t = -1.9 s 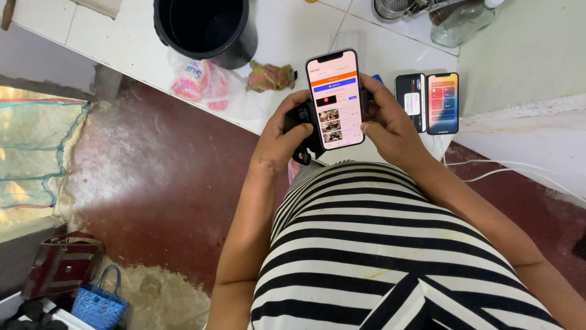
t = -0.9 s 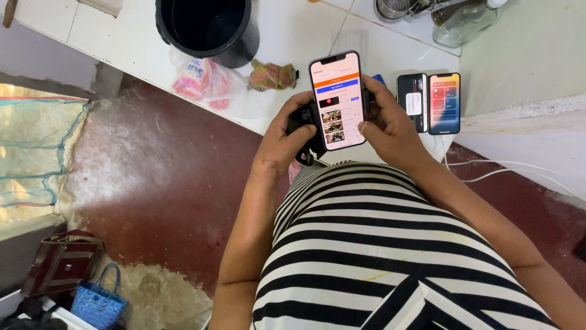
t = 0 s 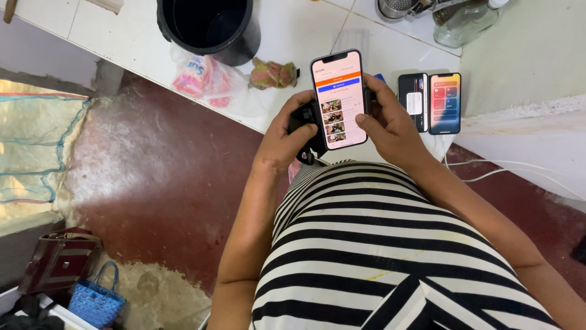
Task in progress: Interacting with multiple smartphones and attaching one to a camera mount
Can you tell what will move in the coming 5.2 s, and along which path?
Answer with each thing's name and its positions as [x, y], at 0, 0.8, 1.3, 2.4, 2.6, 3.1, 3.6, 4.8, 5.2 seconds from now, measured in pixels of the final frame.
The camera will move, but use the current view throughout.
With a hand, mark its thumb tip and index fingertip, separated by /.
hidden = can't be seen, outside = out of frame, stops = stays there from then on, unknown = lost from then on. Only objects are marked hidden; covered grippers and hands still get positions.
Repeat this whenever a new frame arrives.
smartphone with pink screen: [340, 100] [338, 98] [339, 96] [341, 100] [343, 107] [355, 136] [352, 144] [352, 134] [352, 132]
black phone mount with strap: [306, 126] [304, 125] [305, 123] [307, 127] [312, 130] [323, 155] [326, 160] [328, 151] [328, 148]
left hand: [322, 131]/[320, 94] [317, 129]/[318, 93] [323, 130]/[322, 92] [322, 133]/[320, 96] [323, 138]/[324, 105] [334, 155]/[334, 131] [341, 153]/[332, 142] [342, 138]/[338, 133] [341, 136]/[335, 130]
right hand: [359, 116]/[359, 77] [366, 129]/[358, 74] [361, 121]/[361, 72] [357, 120]/[359, 75] [376, 116]/[370, 80] [382, 128]/[374, 140] [376, 135]/[372, 147] [381, 135]/[372, 127] [375, 122]/[373, 126]

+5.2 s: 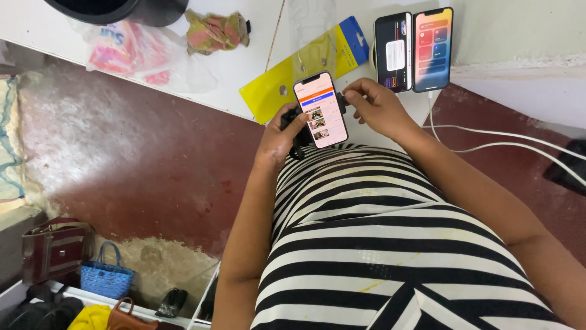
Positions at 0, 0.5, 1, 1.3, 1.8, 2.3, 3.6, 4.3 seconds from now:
smartphone with pink screen: [320, 110] [328, 121] [328, 109] [329, 109] stops
black phone mount with strap: [296, 128] [277, 88] [285, 79] [298, 66] [307, 57] [312, 54] [306, 51] [306, 51]
left hand: [308, 113]/[301, 104] [259, 81]/[259, 75] [277, 71]/[274, 68] [299, 55]/[293, 53] [301, 48]/[293, 46] [313, 60]/[299, 36] [322, 69]/[323, 49] [323, 68]/[323, 50]
right hand: [347, 91]/[345, 95] [336, 128]/[338, 123] [337, 112]/[339, 100] [342, 116]/[343, 103] [379, 138]/[370, 143] [385, 136]/[383, 136] [406, 108]/[417, 86] [404, 109]/[412, 85]

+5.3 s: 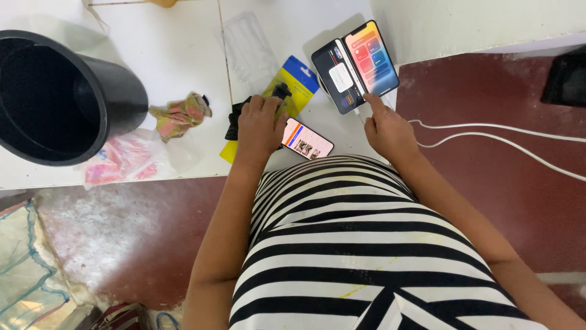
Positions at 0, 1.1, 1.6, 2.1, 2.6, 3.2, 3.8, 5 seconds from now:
black phone mount with strap: [256, 110] [250, 125] stops
smartphone with dark screen: [339, 76] [339, 76] [340, 77] [338, 82] [317, 94] [306, 102] [218, 130] [239, 162]
white charging cable: [469, 125] [469, 127] [470, 127] [471, 127] [476, 125] [474, 124] [458, 112] [449, 127]
left hand: [283, 115]/[278, 101] [302, 62]/[310, 55] [316, 60]/[309, 56] [311, 66]/[308, 68] [284, 87]/[283, 83] [280, 90]/[275, 93] [190, 118]/[183, 119] [293, 156]/[281, 152]
right hand: [370, 121]/[367, 99] [354, 119]/[364, 120] [355, 119]/[365, 124] [357, 116]/[364, 124] [345, 125]/[350, 129] [336, 135]/[348, 145] [338, 135]/[349, 146] [339, 153]/[340, 147]

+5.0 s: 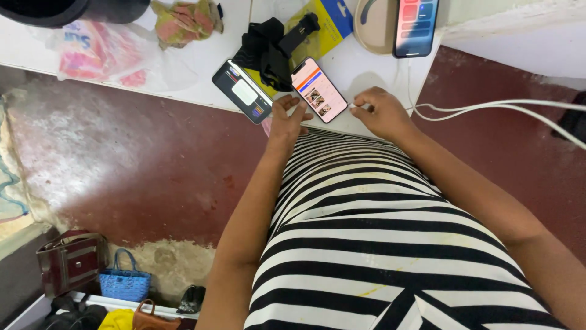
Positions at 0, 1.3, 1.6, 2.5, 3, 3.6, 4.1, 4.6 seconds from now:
smartphone with pink screen: [319, 90] [334, 78] [338, 67] [374, 21] [379, 16] [379, 23] [376, 22] [380, 10]
white charging cable: [485, 104] [514, 65] [517, 69] [476, 102] stops
left hand: [303, 102]/[289, 97] [321, 80]/[327, 79] [328, 72]/[332, 70] [368, 18]/[365, 19] [374, 18]/[368, 23] [371, 22]/[360, 1] [361, 19]/[359, 3] [362, 9]/[358, 1]
right hand: [354, 110]/[356, 104] [371, 124]/[368, 126] [375, 117]/[370, 119] [379, 92]/[401, 59] [366, 80]/[394, 34] [366, 78]/[392, 34] [368, 81]/[382, 34] [382, 102]/[370, 79]

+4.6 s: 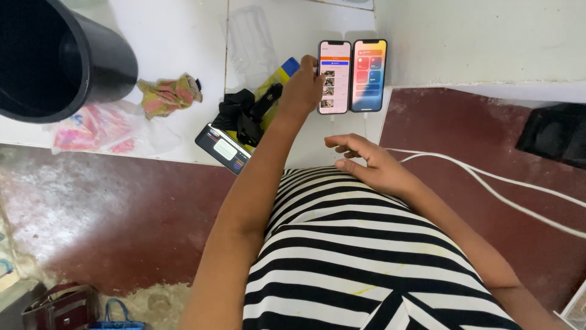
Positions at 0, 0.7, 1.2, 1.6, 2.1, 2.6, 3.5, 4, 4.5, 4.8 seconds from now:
smartphone with dark screen: [223, 148] [223, 148] [223, 148] [227, 151] [225, 149] [226, 149] [236, 149] [231, 157] [214, 168] [220, 173]
left hand: [319, 76]/[316, 69] [319, 86]/[315, 61] [311, 97]/[306, 78] [215, 146]/[214, 138] [212, 166]/[196, 152] [214, 152]/[192, 136] [242, 171]/[239, 167] [239, 188]/[240, 183] [212, 203]/[190, 175] [182, 184]/[138, 152]
right hand: [338, 163]/[327, 141] [335, 162]/[324, 143] [321, 169]/[311, 149] [297, 169]/[292, 153] [307, 162]/[309, 136] [275, 165]/[273, 155] [261, 169]/[256, 150] [234, 175]/[223, 146] [221, 155]/[206, 160] [225, 163]/[207, 167]

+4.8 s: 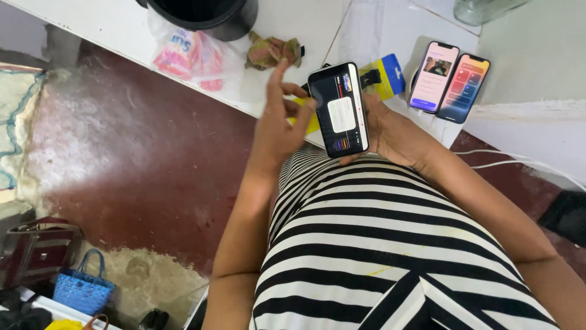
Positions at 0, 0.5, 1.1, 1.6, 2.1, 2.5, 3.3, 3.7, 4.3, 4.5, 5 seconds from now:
smartphone with dark screen: [339, 110] [347, 99] [350, 99] [351, 97] [333, 97] [331, 97] [325, 108] [327, 112] [332, 116] [338, 114] [336, 119]
left hand: [314, 102]/[285, 61] [376, 142]/[318, 69] [371, 137]/[322, 68] [356, 117]/[324, 76] [304, 91]/[326, 83] [284, 89]/[324, 88] [273, 96]/[316, 97] [278, 100]/[316, 99] [293, 93]/[327, 95] [302, 83]/[336, 91] [303, 83]/[330, 92]
right hand: [368, 91]/[330, 100] [383, 85]/[343, 90] [384, 85]/[344, 83] [385, 88]/[346, 80] [358, 113]/[343, 97] [371, 109]/[351, 91] [365, 129]/[343, 96] [366, 131]/[347, 95] [374, 125]/[357, 93] [381, 127]/[362, 94] [378, 130]/[359, 97]

